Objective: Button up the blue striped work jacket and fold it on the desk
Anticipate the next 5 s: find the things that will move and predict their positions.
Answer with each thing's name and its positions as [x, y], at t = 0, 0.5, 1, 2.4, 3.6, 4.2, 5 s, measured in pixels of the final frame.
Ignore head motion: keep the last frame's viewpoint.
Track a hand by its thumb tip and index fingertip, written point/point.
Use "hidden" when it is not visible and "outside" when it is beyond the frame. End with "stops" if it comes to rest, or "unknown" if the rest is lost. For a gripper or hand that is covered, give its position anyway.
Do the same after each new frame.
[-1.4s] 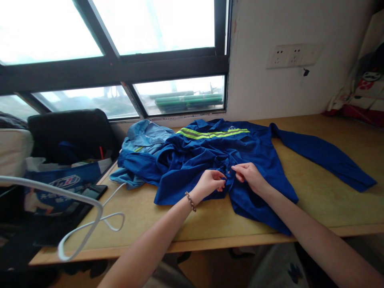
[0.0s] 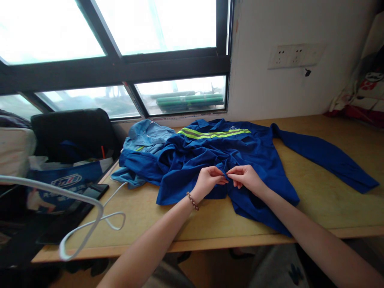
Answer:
dark blue work jacket with reflective stripe: [228, 162] [228, 161] [228, 161] [227, 162] [246, 199] [250, 186] [250, 186]
left hand: [229, 177]/[224, 176] [231, 176]/[227, 179] [227, 174]/[225, 176] [224, 185]/[222, 182] outside outside/[205, 257] [225, 169]/[224, 158]
right hand: [228, 176]/[226, 176] [228, 178]/[231, 179] [227, 178]/[232, 180] [236, 166]/[238, 172] outside/[383, 245] [299, 182]/[294, 168] [366, 153]/[339, 161]

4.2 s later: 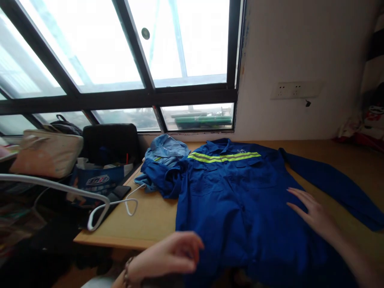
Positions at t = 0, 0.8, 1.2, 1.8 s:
dark blue work jacket with reflective stripe: [240, 204] [240, 204] [244, 199] [251, 190]
left hand: [193, 270]/[201, 251] [226, 185]/[226, 175] [226, 185]/[226, 175] [224, 181]/[222, 171]
right hand: [289, 205]/[287, 191] [357, 185]/[334, 190] unknown

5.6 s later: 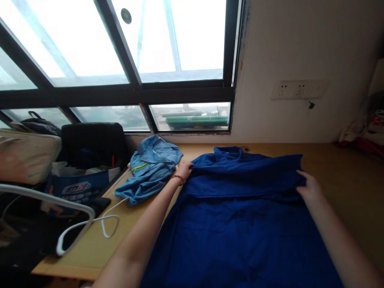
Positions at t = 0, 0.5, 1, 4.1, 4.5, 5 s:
dark blue work jacket with reflective stripe: [239, 218] [240, 214] [241, 212] [239, 225] [235, 203] [237, 206]
left hand: [192, 169]/[195, 165] [190, 164]/[192, 163] [190, 152]/[188, 155] [163, 222]/[179, 214] [179, 197]/[194, 184] [189, 199]/[193, 197]

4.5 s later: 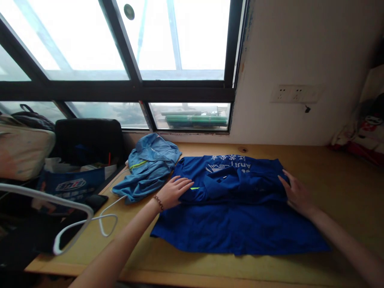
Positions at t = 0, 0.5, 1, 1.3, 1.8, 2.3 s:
dark blue work jacket with reflective stripe: [234, 202] [235, 204] [239, 208] [236, 210] [233, 210] [237, 207]
left hand: [179, 195]/[194, 183] [189, 197]/[193, 195] [172, 204]/[182, 194] [160, 232]/[177, 222] [191, 246]/[197, 222] [215, 209]/[215, 211]
right hand: [292, 193]/[281, 177] [284, 197]/[278, 196] [323, 217]/[303, 202] [322, 243]/[295, 224] [299, 235]/[293, 229] [238, 214]/[236, 200]

